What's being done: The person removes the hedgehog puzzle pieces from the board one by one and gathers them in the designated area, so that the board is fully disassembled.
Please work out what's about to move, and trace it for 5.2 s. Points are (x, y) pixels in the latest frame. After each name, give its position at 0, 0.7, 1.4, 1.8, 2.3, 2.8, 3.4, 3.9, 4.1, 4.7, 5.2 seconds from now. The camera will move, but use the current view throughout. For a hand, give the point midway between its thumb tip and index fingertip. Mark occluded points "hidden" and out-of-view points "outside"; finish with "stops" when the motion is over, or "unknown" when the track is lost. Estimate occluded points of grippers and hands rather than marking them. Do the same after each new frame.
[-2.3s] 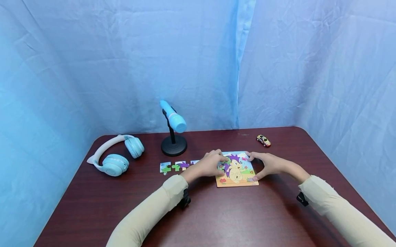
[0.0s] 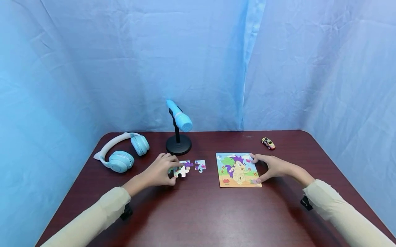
puzzle piece with tree trunk and purple spikes: (180, 172) (169, 181) (169, 181) (169, 181) hidden hidden (168, 180) stops
left hand: (183, 171) (172, 180) (172, 180) (172, 180) (190, 173) (221, 168) (238, 169) (242, 168) stops

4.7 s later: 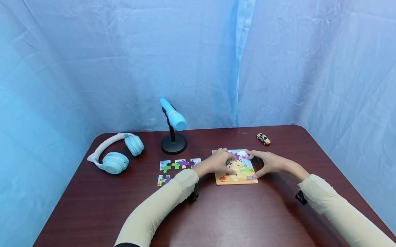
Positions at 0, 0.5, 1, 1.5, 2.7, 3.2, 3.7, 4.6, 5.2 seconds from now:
puzzle piece with hedgehog face and torso: (235, 165) (234, 165) (234, 165) (234, 165) (233, 165) (213, 169) (193, 176) (180, 180) (180, 180)
left hand: (239, 166) (239, 166) (239, 166) (240, 165) (236, 164) (217, 166) (196, 173) (184, 177) (184, 178)

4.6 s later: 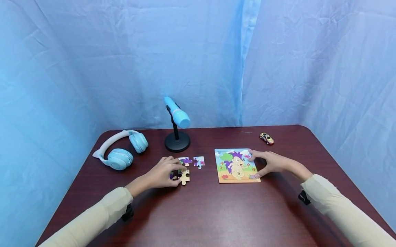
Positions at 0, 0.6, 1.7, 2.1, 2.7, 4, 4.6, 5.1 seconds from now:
left hand: (187, 175) (187, 176) (195, 170) (219, 165) (243, 164) (248, 164) stops

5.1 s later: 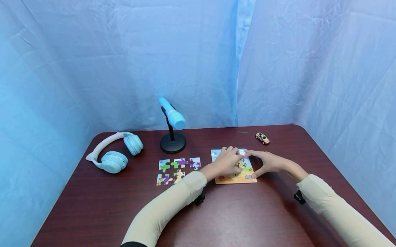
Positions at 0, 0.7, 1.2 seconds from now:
puzzle edge piece with flowers and grass: (244, 165) (241, 162) (224, 163)
left hand: (246, 164) (242, 162) (227, 163)

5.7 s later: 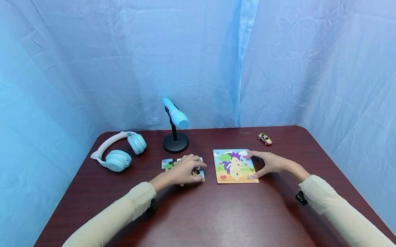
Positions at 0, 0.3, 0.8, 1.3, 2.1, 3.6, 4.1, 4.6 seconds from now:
left hand: (208, 172) (218, 173) (229, 173) (231, 173) stops

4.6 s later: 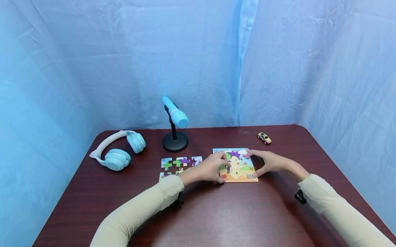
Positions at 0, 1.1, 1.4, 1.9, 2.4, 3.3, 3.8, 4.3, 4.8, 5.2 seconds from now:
orange corner puzzle piece with red apple: (224, 174) (189, 182) (174, 187) (165, 194) (163, 195) hidden hidden hidden hidden hidden
left hand: (232, 173) (196, 181) (182, 185) (173, 193) (172, 194) (223, 171) (237, 172) (239, 174) stops

